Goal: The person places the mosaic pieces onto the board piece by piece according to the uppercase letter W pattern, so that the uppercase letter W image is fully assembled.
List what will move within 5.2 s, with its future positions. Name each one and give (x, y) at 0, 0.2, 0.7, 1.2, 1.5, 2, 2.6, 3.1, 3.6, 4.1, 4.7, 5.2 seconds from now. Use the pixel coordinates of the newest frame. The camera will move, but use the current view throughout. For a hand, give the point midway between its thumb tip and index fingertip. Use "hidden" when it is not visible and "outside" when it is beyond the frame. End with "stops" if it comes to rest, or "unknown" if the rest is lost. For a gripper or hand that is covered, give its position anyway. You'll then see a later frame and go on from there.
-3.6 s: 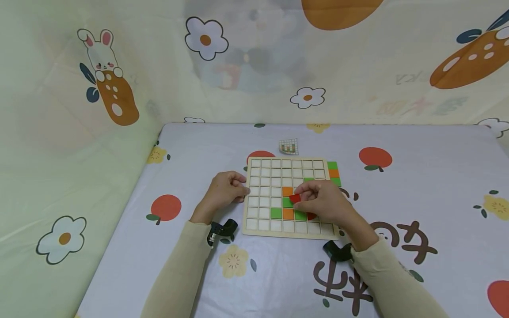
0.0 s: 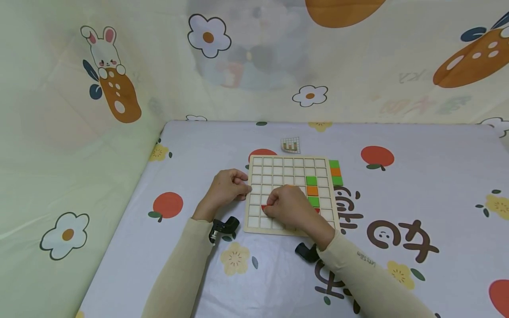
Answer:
right hand: (275, 208) (276, 208) (280, 209) (279, 210) (276, 210) (295, 193) (341, 177) (344, 182) (346, 179) (343, 181) stops

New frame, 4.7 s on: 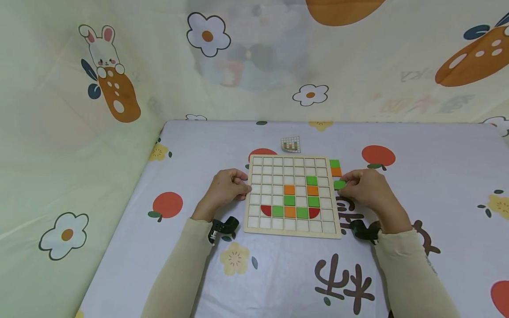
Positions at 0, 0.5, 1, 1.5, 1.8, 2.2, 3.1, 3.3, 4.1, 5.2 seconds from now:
green square mosaic tile: (340, 185) (340, 181) (327, 181) (307, 185) (297, 188) (291, 188) (278, 191) (274, 193) (266, 197) (265, 198)
right hand: (345, 186) (345, 184) (333, 184) (313, 188) (305, 189) (299, 191) (285, 194) (282, 195) (274, 198) (273, 198)

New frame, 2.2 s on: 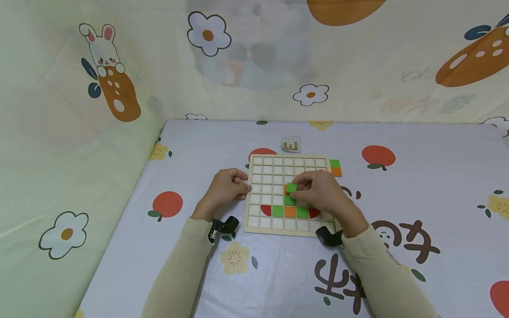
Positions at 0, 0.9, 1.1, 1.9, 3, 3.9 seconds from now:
green square mosaic tile: (291, 188) (278, 191) (274, 192) (266, 197) stops
right hand: (299, 191) (286, 194) (282, 195) (274, 197) (273, 198) (322, 172)

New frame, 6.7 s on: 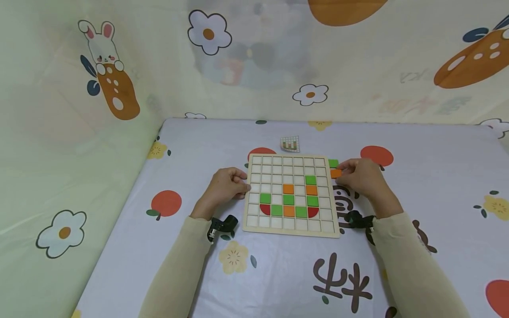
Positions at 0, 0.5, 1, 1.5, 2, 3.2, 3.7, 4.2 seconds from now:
orange square mosaic tile: (336, 173) (336, 173) (325, 172) (313, 172) (301, 173) (274, 179) (267, 184) (266, 186)
right hand: (342, 174) (340, 175) (330, 174) (318, 174) (307, 175) (283, 181) (275, 184) (273, 185)

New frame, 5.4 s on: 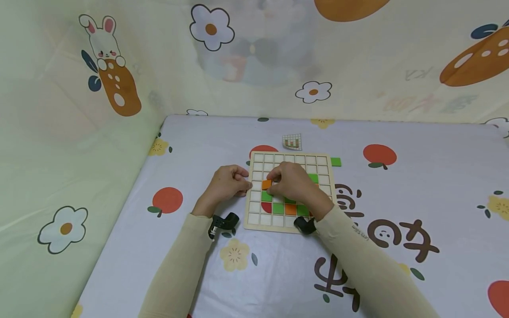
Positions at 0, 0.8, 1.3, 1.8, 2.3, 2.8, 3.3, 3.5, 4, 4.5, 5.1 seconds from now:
right hand: (274, 184) (274, 184) (278, 182) (280, 178) (328, 159) (342, 161) (343, 165) stops

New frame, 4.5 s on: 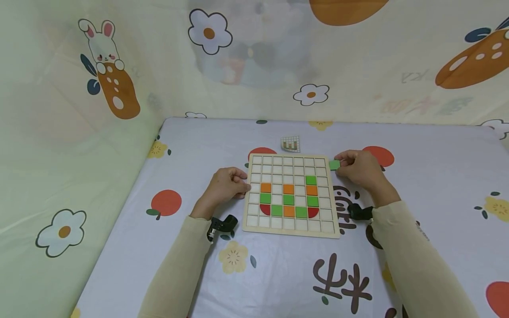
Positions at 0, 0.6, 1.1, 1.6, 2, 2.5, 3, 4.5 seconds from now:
green square mosaic tile: (334, 164) (335, 165) (329, 165) (315, 165) (304, 167) (292, 170) (282, 172) (266, 176)
right hand: (341, 166) (342, 167) (335, 167) (321, 167) (311, 170) (299, 172) (289, 174) (274, 177)

